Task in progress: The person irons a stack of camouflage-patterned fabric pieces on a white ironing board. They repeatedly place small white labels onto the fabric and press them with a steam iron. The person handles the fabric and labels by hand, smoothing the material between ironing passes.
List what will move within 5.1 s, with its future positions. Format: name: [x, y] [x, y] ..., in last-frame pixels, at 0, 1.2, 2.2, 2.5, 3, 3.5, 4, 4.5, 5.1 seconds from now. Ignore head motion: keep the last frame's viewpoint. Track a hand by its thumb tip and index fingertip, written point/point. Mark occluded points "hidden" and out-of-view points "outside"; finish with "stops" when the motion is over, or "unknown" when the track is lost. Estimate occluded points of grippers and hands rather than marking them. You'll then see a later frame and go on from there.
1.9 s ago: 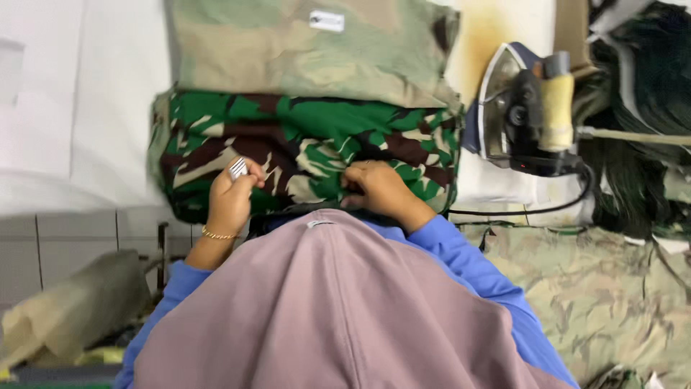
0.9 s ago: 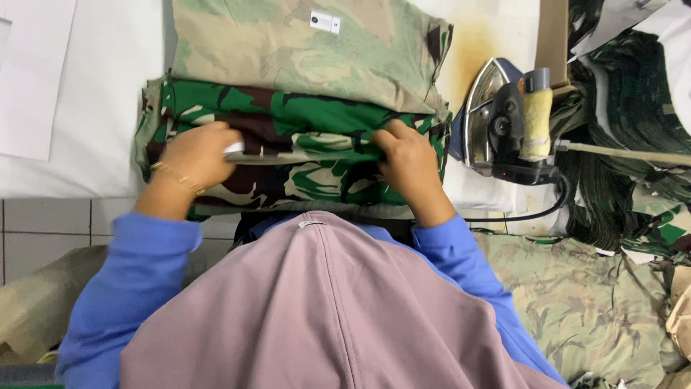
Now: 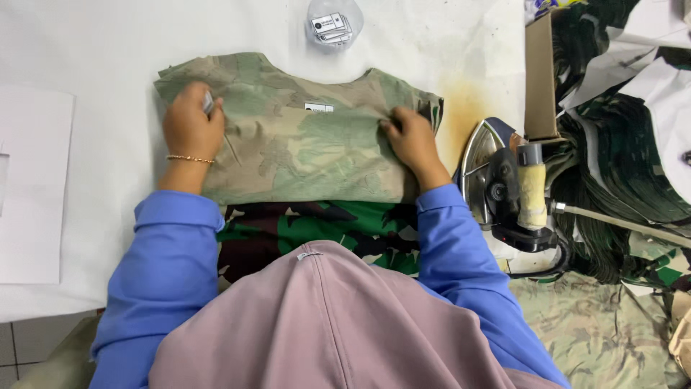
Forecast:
stack of small white labels: [207, 102] [262, 113] [299, 227] [307, 242] [312, 233] [312, 240] [254, 195] hidden hidden
small white label: hidden hidden hidden hidden hidden hidden [333, 181] [318, 108] [318, 110]
camouflage fabric piece: [306, 155] [304, 133] stops
left hand: [217, 102]/[209, 95] [269, 118]/[265, 90] [295, 202]/[316, 186] [307, 218]/[326, 197] [309, 209]/[328, 191] [307, 214]/[331, 201] [255, 170]/[272, 162] [306, 120]/[304, 96] [303, 119]/[302, 99]
right hand: [384, 124]/[394, 126] [332, 158]/[341, 121] [299, 239]/[304, 216] [305, 247]/[317, 227] [313, 241]/[322, 227] [315, 248]/[317, 231] [352, 182]/[348, 179] [322, 118]/[326, 100] [324, 118]/[326, 99]

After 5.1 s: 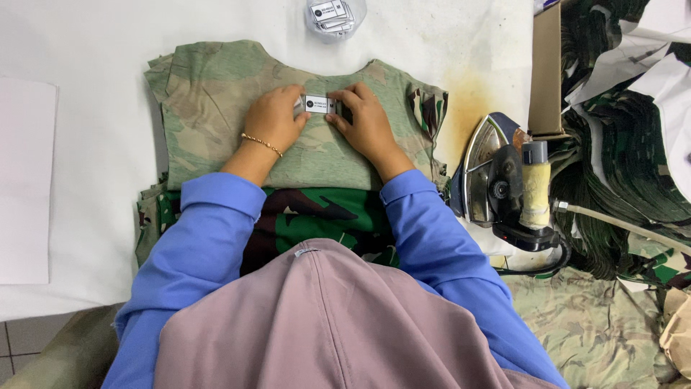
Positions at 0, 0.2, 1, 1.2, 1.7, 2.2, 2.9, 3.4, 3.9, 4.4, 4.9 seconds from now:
steam iron: [510, 185] [510, 185] [390, 122] [337, 106] [345, 105] [505, 176] [512, 179] stops
stack of small white labels: hidden hidden [137, 227] [154, 232] [213, 225] [262, 273] [295, 320] [259, 327] [272, 239] [220, 266] [253, 123]
camouflage fabric piece: [315, 216] [315, 216] [315, 216] [315, 216] [315, 216] [315, 216] [299, 216] [298, 227] [310, 224] [314, 233] [319, 161]
left hand: [305, 115]/[303, 94] [288, 132]/[281, 98] [157, 215]/[169, 218] [171, 217]/[185, 223] [234, 214]/[241, 220] [276, 271]/[279, 270] [304, 325]/[308, 318] [275, 321]/[273, 318] [269, 244]/[267, 241] [216, 261]/[241, 253] [254, 129]/[246, 131]
right hand: [327, 114]/[329, 95] [409, 112]/[425, 87] [378, 122]/[400, 97] [309, 87]/[332, 68] [333, 110]/[356, 74] [506, 167]/[531, 158] [325, 272]/[331, 270] [355, 243]/[366, 226] [370, 284]/[376, 268] [419, 248]/[420, 245] [385, 139]/[394, 133]

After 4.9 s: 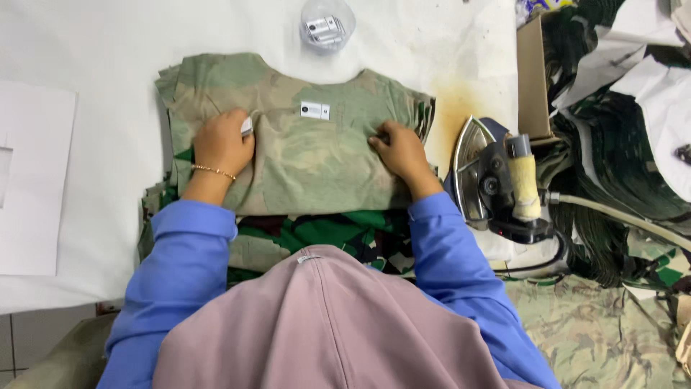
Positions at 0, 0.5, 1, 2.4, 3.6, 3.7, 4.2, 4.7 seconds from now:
stack of small white labels: [246, 125] [240, 59] [259, 88] [296, 218] [267, 196] [245, 184] [290, 108] [290, 105]
small white label: hidden hidden hidden hidden [304, 219] [322, 171] [309, 109] [310, 106]
camouflage fabric piece: [311, 164] [310, 131] [300, 133] [294, 135] stops
left hand: [247, 131]/[240, 132] [232, 70]/[232, 61] [253, 93]/[253, 82] [289, 191]/[318, 184] [260, 176]/[285, 169] [241, 162]/[266, 156] [299, 120]/[297, 99] [298, 119]/[294, 98]
right hand: [371, 140]/[380, 135] [381, 84]/[386, 80] [346, 120]/[352, 88] [296, 233]/[296, 209] [319, 217]/[310, 215] [334, 170]/[331, 162] [317, 120]/[321, 102] [317, 119]/[320, 100]

